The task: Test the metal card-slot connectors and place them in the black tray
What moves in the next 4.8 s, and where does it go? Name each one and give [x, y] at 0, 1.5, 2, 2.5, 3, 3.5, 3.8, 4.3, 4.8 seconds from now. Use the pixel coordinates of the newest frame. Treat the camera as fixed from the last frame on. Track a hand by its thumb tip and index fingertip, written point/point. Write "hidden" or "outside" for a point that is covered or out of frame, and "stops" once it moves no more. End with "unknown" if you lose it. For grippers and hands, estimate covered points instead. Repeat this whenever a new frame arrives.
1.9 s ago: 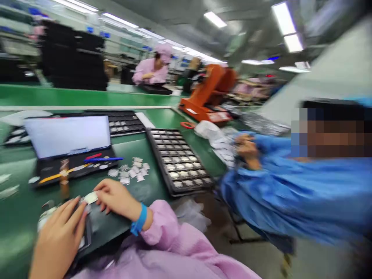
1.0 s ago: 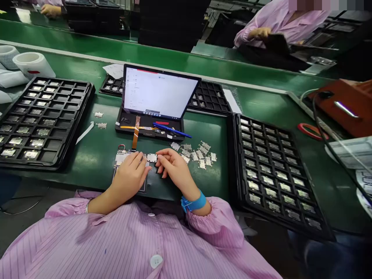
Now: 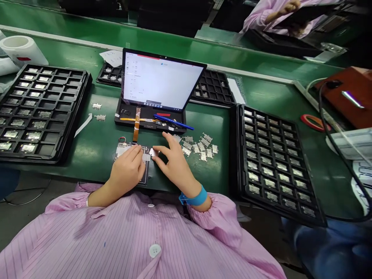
metal card-slot connector: [153, 153] [165, 162] [184, 155] stops
metal card-slot connector: [101, 117] [101, 117] [106, 125] [123, 141] [146, 163] [146, 163] [149, 167] [150, 164] [154, 150]
small black test card: hidden [164, 171] [175, 167] [167, 160] [158, 166] [155, 166] [155, 167] hidden hidden
left hand: [142, 159]/[146, 151] [147, 156]/[155, 150] [104, 126]/[106, 125] [112, 147]/[107, 145] [151, 167]/[146, 157] [146, 167]/[154, 160] [149, 168]/[156, 165] [149, 165]/[155, 156] [144, 158]/[147, 150]
right hand: [155, 156]/[153, 149] [173, 167]/[169, 172] [179, 164]/[179, 171] [168, 162]/[167, 163] [160, 162]/[161, 169] [157, 164]/[159, 170] [155, 166]/[157, 171] [154, 162]/[155, 161] [156, 149]/[157, 146]

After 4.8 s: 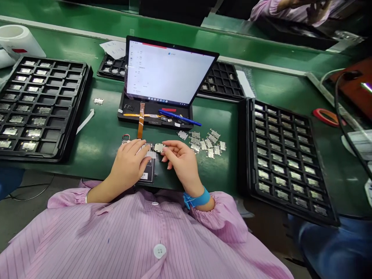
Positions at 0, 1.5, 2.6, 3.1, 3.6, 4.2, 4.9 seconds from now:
right hand: [162, 147]/[162, 144] [169, 146]/[163, 141] [162, 153]/[160, 147] [163, 155]/[162, 148] [166, 154]/[162, 146] [163, 155]/[156, 150] [163, 154]/[158, 147]

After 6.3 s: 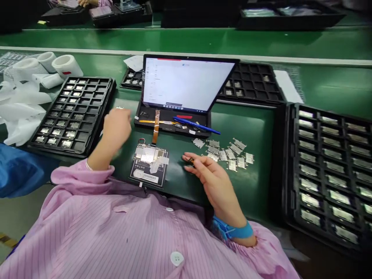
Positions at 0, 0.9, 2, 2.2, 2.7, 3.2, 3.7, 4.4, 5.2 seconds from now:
metal card-slot connector: [119, 109] [134, 141] [164, 165] [164, 165] [167, 167] [175, 156] [172, 154] [172, 154] [175, 156]
small black test card: [191, 160] [181, 165] [174, 166] [174, 165] [174, 167] hidden hidden hidden hidden
left hand: [130, 121]/[134, 116] [134, 143]/[132, 143] [162, 167]/[172, 159] [161, 166]/[171, 159] [163, 168]/[174, 162] [163, 163]/[165, 148] [162, 164]/[164, 153] [162, 164]/[164, 153] [172, 160]/[177, 151]
right hand: [195, 159]/[193, 166] [182, 164]/[185, 165] [177, 165]/[179, 165] [176, 165]/[179, 165] [174, 167]/[177, 166] [177, 156]/[181, 156] [177, 154]/[180, 154] [177, 154]/[179, 153] [179, 155]/[183, 147]

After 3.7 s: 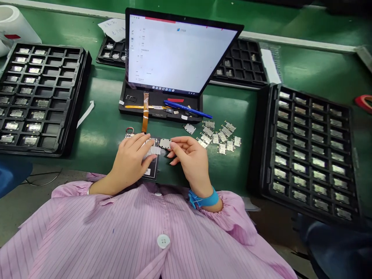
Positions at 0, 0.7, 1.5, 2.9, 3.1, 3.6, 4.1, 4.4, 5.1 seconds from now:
left hand: [154, 154]/[155, 142] [154, 154]/[155, 142] [164, 148]/[168, 138] [154, 157]/[156, 145] stops
right hand: [170, 142]/[171, 141] [169, 142]/[171, 141] [172, 143]/[175, 134] [165, 154]/[157, 146] [167, 153]/[158, 145] [167, 154]/[157, 145] [168, 152]/[158, 145] [168, 152]/[157, 145] [164, 148]/[163, 139]

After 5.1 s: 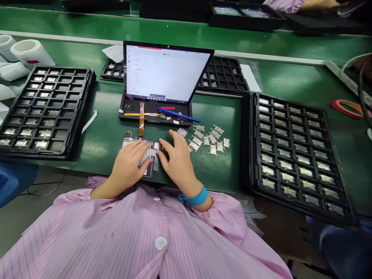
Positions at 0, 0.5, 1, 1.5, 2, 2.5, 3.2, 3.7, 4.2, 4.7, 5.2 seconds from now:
metal card-slot connector: [158, 146] [160, 155] [190, 148] [183, 148] [176, 148] stops
small black test card: hidden hidden [166, 153] [160, 151] [113, 131] [113, 131] [113, 131] [113, 131] [113, 131] [113, 131] hidden
partly filled black tray: [46, 109] [46, 109] [46, 109] [46, 109] [46, 109] [46, 109] [45, 113] [50, 114] [45, 113] [25, 106] [75, 133]
metal card-slot connector: [53, 112] [53, 112] [53, 112] [53, 112] [53, 112] [53, 112] [52, 115] [54, 116] [50, 114] [25, 110] [72, 136]
metal card-slot connector: [49, 122] [49, 122] [49, 122] [49, 122] [49, 122] [49, 122] [49, 125] [52, 126] [49, 124] [21, 123] [61, 142]
left hand: [150, 159]/[151, 146] [160, 154]/[162, 154] [162, 149]/[169, 151] [153, 148]/[155, 146] [112, 130]/[112, 128] [86, 133]/[83, 127] [63, 139]/[14, 141] [51, 148]/[28, 151] [38, 146]/[8, 146] [25, 140]/outside unknown
right hand: [160, 150]/[158, 142] [162, 156]/[160, 153] [194, 148]/[194, 151] [167, 154]/[163, 149] [182, 138]/[181, 136] [182, 135]/[179, 133] [168, 155]/[167, 149] [173, 156]/[171, 151] [173, 155]/[172, 151] [174, 155]/[172, 152] [216, 152]/[204, 148]

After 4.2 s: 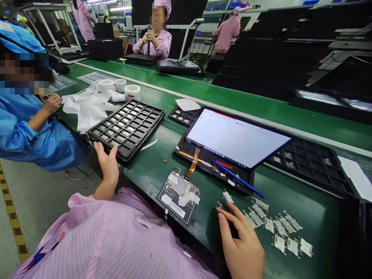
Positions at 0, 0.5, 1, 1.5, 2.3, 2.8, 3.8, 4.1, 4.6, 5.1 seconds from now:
partly filled black tray: [127, 127] [124, 120] [147, 151] [182, 199] [194, 194] stops
metal card-slot connector: [130, 129] [123, 123] [143, 152] [172, 196] [181, 190] [181, 194] [188, 201] [191, 211] [190, 212] [194, 213]
metal card-slot connector: [125, 134] [116, 128] [134, 152] [160, 186] [170, 183] [171, 187] [177, 193] [185, 203] stops
left hand: [114, 146]/[100, 138] [116, 140]/[92, 134] unknown
right hand: [221, 217]/[217, 212] [222, 218]/[217, 213] [292, 248]/[271, 233] [274, 269]/[261, 240] [264, 246]/[267, 235] [211, 219]/[207, 210] [191, 202]/[193, 192] [195, 209]/[204, 189] [193, 211]/[196, 220] [197, 212]/[203, 223]

